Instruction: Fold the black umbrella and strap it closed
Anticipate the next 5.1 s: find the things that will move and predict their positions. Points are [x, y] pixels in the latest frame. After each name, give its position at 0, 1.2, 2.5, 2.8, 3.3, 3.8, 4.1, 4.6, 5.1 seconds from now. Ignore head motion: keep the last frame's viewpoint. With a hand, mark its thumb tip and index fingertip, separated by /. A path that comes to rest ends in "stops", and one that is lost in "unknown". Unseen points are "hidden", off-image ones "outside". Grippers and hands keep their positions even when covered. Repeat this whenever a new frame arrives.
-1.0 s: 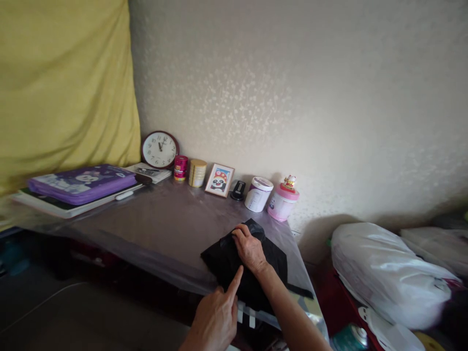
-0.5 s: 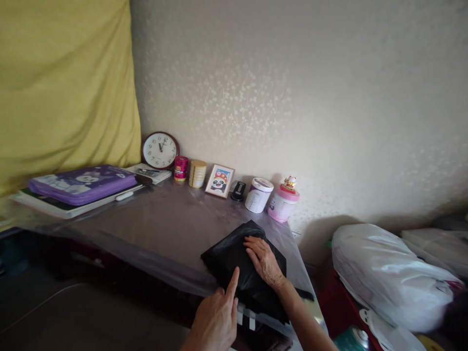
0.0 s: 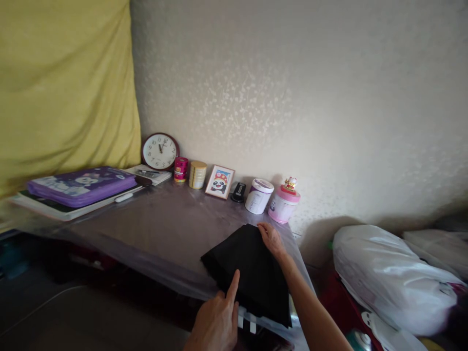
black folding umbrella: [247, 269] [246, 269] [249, 268] [249, 269] [242, 267] [239, 267] [238, 267] [239, 265] [240, 263]
left hand: [234, 303]/[236, 271] [233, 302]/[234, 270] [232, 297]/[232, 269] [233, 295]/[232, 269] [232, 293]/[231, 268] [234, 296]/[234, 272] [233, 298]/[227, 261] [233, 297]/[240, 270] [236, 302]/[237, 268]
right hand: [259, 227]/[255, 226] [249, 228]/[245, 227] [289, 270]/[284, 255] [282, 271]/[275, 264] [264, 240]/[256, 236] [238, 234]/[233, 232] [234, 236]/[232, 235] stops

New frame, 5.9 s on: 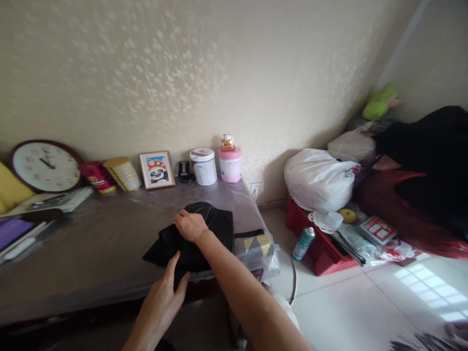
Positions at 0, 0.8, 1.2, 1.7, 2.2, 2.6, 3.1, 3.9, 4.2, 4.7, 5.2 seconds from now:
right hand: [173, 221]/[177, 222] [183, 234]/[184, 234] [193, 205]/[193, 204] [200, 202]/[198, 200] [213, 198]/[208, 197] [208, 200]/[201, 200] [195, 199]/[195, 200] [194, 197]/[195, 199] [194, 195]/[194, 197] [212, 196]/[207, 197] [232, 225]/[219, 222]

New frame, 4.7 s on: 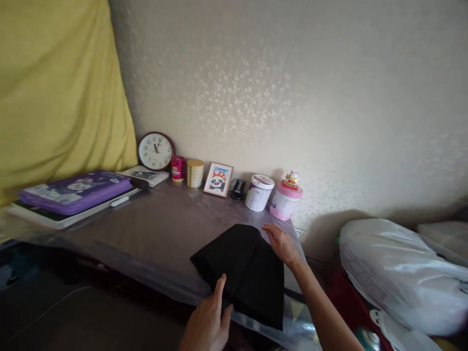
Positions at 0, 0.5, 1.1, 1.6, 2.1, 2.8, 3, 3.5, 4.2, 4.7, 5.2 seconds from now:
left hand: [228, 302]/[225, 275] [227, 300]/[224, 275] [227, 297]/[223, 277] [226, 302]/[220, 280] [225, 312]/[229, 272] [226, 307]/[223, 273] stops
right hand: [268, 232]/[261, 229] [287, 278]/[273, 266] [252, 237]/[245, 233] [229, 236]/[224, 234] [227, 239]/[222, 238] [240, 245]/[235, 241] [247, 230]/[244, 226] [255, 230]/[252, 228] [284, 286]/[270, 273] [287, 284]/[284, 282] [274, 255]/[267, 252]

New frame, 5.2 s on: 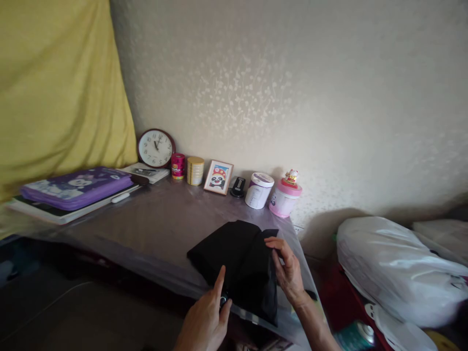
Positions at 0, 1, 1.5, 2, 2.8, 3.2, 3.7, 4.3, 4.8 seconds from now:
left hand: [225, 298]/[222, 267] [226, 299]/[220, 265] [224, 301]/[227, 269] [224, 299]/[222, 269] [223, 298]/[220, 268] [221, 290]/[216, 266] stops
right hand: [274, 251]/[268, 247] [231, 233]/[225, 231] [227, 234]/[222, 233] [235, 245]/[229, 243] [243, 229]/[239, 225] [268, 244]/[260, 238] [279, 275]/[264, 262] [276, 277]/[262, 272] [272, 276]/[261, 274]

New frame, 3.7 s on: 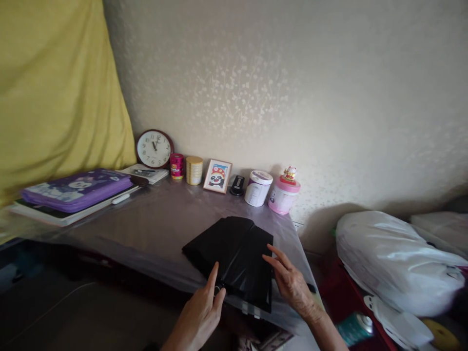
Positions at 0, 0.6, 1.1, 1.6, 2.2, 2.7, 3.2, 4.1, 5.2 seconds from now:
right hand: [278, 269]/[264, 257] [276, 271]/[262, 267] [272, 270]/[262, 269] [248, 237]/[243, 234] [225, 231]/[221, 231] [223, 233]/[218, 232] [225, 240]/[220, 238] [235, 230]/[231, 229] [276, 257]/[268, 247]

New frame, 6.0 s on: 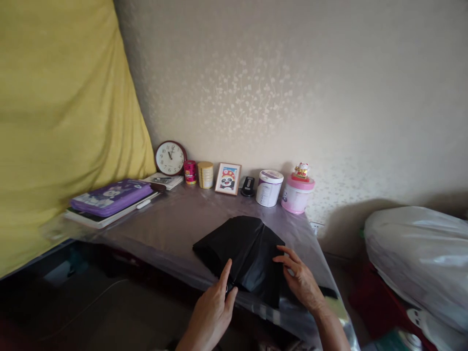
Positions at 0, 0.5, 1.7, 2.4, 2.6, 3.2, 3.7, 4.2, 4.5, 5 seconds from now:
left hand: [234, 287]/[229, 261] [234, 287]/[229, 261] [232, 282]/[227, 261] [231, 293]/[231, 270] [231, 292]/[230, 267] [231, 291]/[232, 263] [231, 290]/[229, 263] stops
right hand: [288, 267]/[274, 261] [288, 266]/[279, 263] [266, 237]/[258, 233] [237, 231]/[233, 229] [234, 232]/[230, 229] [229, 234]/[226, 235] [229, 251]/[224, 251] [243, 225]/[240, 221] [265, 232]/[260, 228] [292, 256]/[288, 251]

